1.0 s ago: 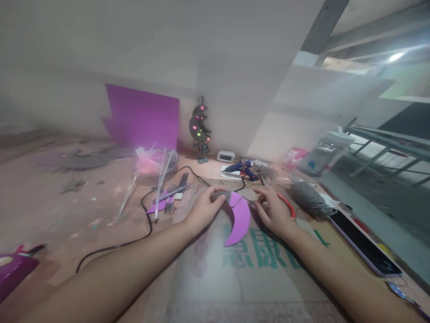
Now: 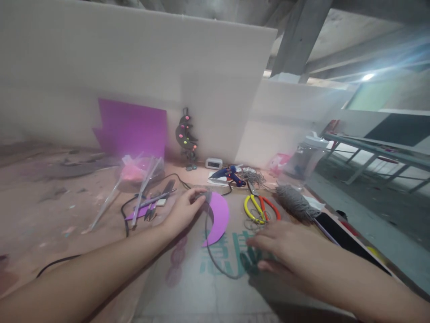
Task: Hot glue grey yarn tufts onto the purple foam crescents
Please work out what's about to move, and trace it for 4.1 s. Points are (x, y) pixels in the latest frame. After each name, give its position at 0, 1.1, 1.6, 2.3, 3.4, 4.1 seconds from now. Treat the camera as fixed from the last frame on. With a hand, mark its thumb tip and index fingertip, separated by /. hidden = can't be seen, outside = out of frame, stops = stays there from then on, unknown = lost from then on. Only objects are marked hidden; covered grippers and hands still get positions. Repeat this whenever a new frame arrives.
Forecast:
purple foam crescent: (220, 217) (227, 224) (230, 222) (230, 224) (216, 226) (217, 229)
blue hot glue gun: (227, 174) (227, 174) (227, 174) (229, 172) (245, 212) (241, 216)
grey yarn strand: (216, 265) (215, 270) (220, 274) (216, 270) (212, 264) (215, 272)
left hand: (205, 196)/(207, 192) (211, 202)/(215, 198) (212, 202)/(211, 205) (213, 204)/(213, 206) (208, 197)/(209, 196) (208, 201)/(210, 201)
right hand: (263, 263)/(253, 252) (226, 199)/(228, 208) (242, 177)/(246, 179) (228, 178)/(229, 178) (237, 219)/(240, 216) (233, 222)/(240, 221)

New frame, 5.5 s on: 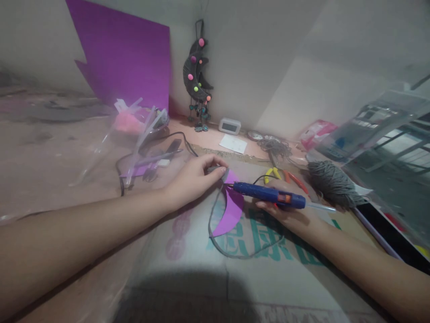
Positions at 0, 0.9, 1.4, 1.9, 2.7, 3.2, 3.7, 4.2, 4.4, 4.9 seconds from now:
blue hot glue gun: (269, 195) (269, 194) (269, 194) (269, 194) (271, 193) (272, 192) (273, 190) (273, 189) (273, 187) (285, 167)
grey yarn strand: (228, 256) (229, 257) (229, 258) (230, 256) (229, 253) (228, 252) (227, 250) (226, 249) (225, 246) (220, 243)
right hand: (252, 200)/(260, 200) (253, 201)/(261, 200) (255, 198)/(263, 199) (255, 199)/(263, 201) (258, 198)/(267, 199) (258, 196)/(266, 196) (259, 193)/(265, 191) (261, 192)/(267, 192) (260, 191)/(267, 192) (278, 172)/(271, 178)

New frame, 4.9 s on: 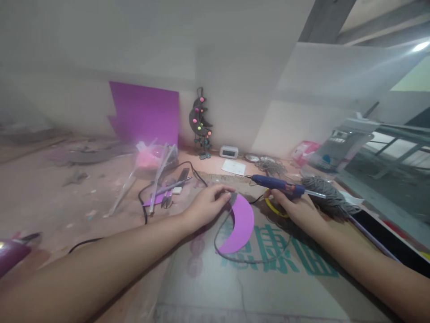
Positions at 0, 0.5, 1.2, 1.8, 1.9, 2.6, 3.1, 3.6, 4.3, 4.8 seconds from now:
purple foam crescent: (243, 223) (244, 223) (249, 205) (243, 161) (246, 162) (239, 223) (233, 232) (233, 226) (230, 235) (229, 238)
blue hot glue gun: (277, 186) (251, 156) (250, 162) stops
grey yarn strand: (232, 259) (231, 259) (234, 256) (227, 187) (230, 189) (243, 220) (236, 227) (236, 221) (238, 207) (239, 208)
left hand: (230, 194)/(235, 191) (229, 194)/(236, 192) (228, 185)/(225, 189) (218, 163)/(218, 170) (220, 161)/(218, 167) (229, 189)/(228, 196) (232, 201)/(232, 205) (229, 196)/(228, 201) (231, 204)/(228, 209) (233, 208)/(230, 214)
right hand: (273, 190)/(269, 196) (251, 160)/(253, 159) (264, 169)/(262, 160) (237, 232)/(228, 202) (235, 237)/(225, 206) (266, 205)/(250, 197) (249, 204)/(241, 192) (244, 211)/(234, 200) (245, 202)/(245, 205) (246, 201)/(245, 203)

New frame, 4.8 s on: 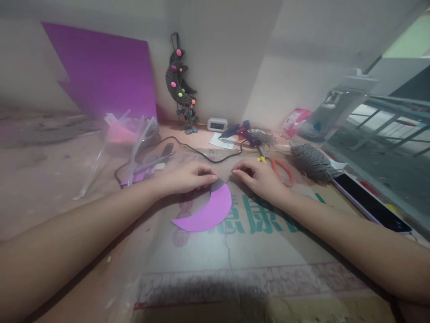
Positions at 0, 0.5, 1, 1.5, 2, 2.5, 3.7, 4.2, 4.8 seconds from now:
purple foam crescent: (216, 208) (232, 195) (238, 181) (239, 186) (240, 186) (243, 182) stops
grey yarn strand: (227, 179) (232, 159) (218, 164) (215, 165) (214, 174) (218, 163) (212, 169) stops
left hand: (220, 179)/(218, 185) (217, 167)/(216, 173) (219, 165)/(216, 170) (222, 171)/(219, 173) (211, 170)/(224, 165) (220, 166)/(216, 159) (212, 160)/(219, 155) (216, 165)/(218, 167) (213, 159)/(215, 164)
right hand: (234, 171)/(233, 174) (249, 157)/(244, 145) (240, 165)/(244, 178) (237, 171)/(240, 180) (237, 170)/(240, 180) (240, 165)/(245, 176) (238, 171)/(240, 180) (238, 170)/(240, 179) (240, 168)/(242, 177)

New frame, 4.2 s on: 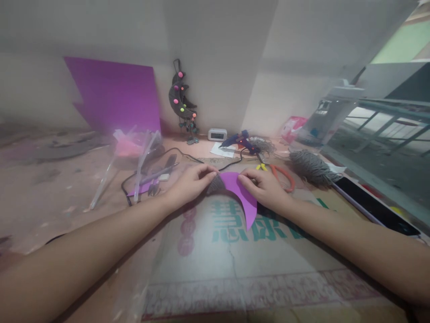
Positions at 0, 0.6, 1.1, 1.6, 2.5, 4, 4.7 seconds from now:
left hand: (217, 173)/(219, 175) (214, 168)/(216, 173) (225, 184)/(211, 191) (223, 180)/(220, 186) (223, 182)/(214, 192) (222, 180)/(221, 184) (222, 179)/(216, 188)

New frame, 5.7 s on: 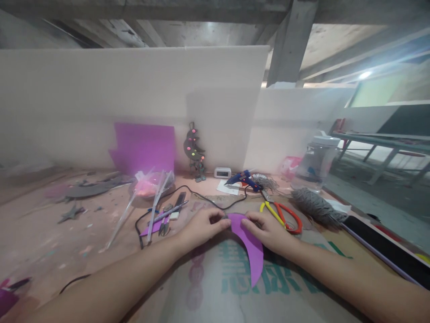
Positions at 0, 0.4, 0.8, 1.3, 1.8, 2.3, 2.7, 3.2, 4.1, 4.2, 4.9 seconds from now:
purple foam crescent: (251, 240) (250, 241) (250, 236) (247, 235) (248, 232) (251, 245) (251, 247) (252, 248) (250, 237) (250, 229) (242, 211)
grey yarn strand: (226, 218) (226, 218) (227, 216) (225, 213) (226, 211) (230, 220) (229, 222) (225, 224) (229, 216) (229, 210) (227, 206)
left hand: (230, 221)/(228, 226) (229, 219)/(227, 229) (228, 216)/(222, 227) (225, 213)/(220, 224) (224, 210)/(219, 223) (228, 218)/(229, 221) (229, 223)/(234, 218) (224, 214)/(227, 209) (227, 214)/(223, 228) (224, 209)/(221, 228) (219, 201)/(223, 226)
right hand: (241, 221)/(250, 232) (242, 222)/(249, 232) (243, 217)/(249, 227) (241, 218)/(247, 228) (244, 212)/(251, 224) (241, 220)/(251, 231) (240, 223)/(247, 234) (240, 225)/(248, 235) (243, 218)/(248, 228) (245, 213)/(245, 221) (255, 214)/(243, 204)

